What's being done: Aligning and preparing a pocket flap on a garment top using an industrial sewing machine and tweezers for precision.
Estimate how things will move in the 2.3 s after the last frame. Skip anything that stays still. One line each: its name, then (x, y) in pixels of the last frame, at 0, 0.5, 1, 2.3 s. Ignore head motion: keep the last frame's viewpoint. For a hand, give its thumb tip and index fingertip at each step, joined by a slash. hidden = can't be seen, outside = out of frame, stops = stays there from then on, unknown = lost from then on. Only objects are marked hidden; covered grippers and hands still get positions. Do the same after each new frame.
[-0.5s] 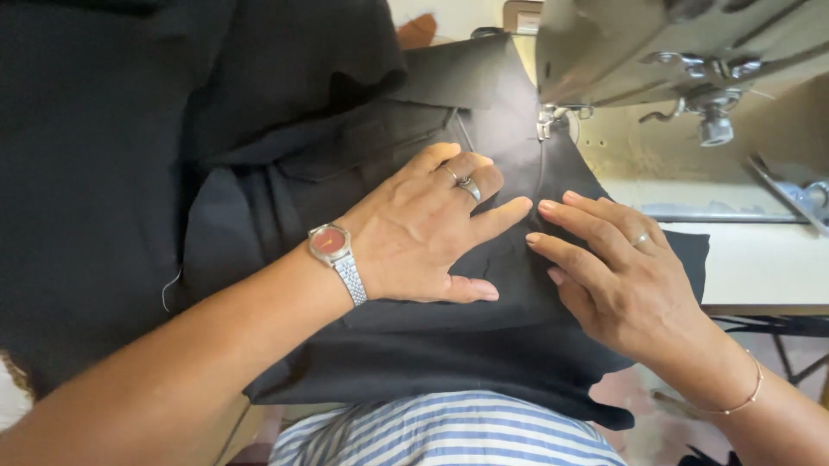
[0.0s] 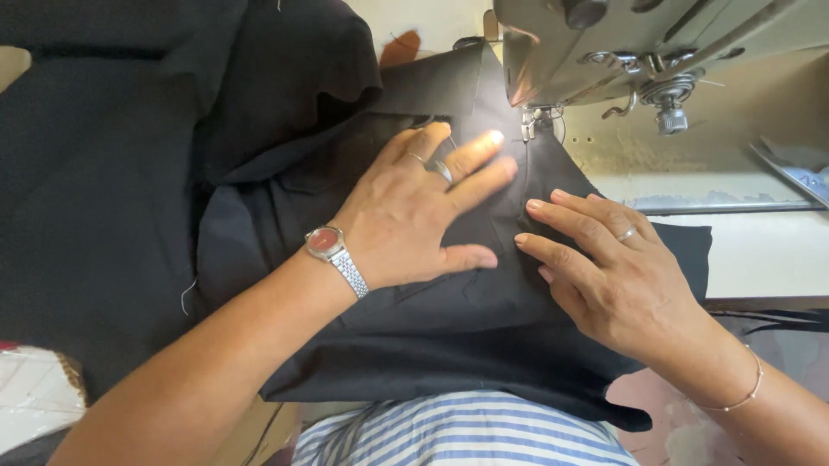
left hand: (492, 258)/(502, 162) (473, 273)/(480, 236) (505, 197)/(496, 200) (536, 217)/(520, 221)
right hand: (547, 260)/(523, 240) (549, 267)/(529, 248) (523, 233)/(565, 245) (539, 236)/(560, 237)

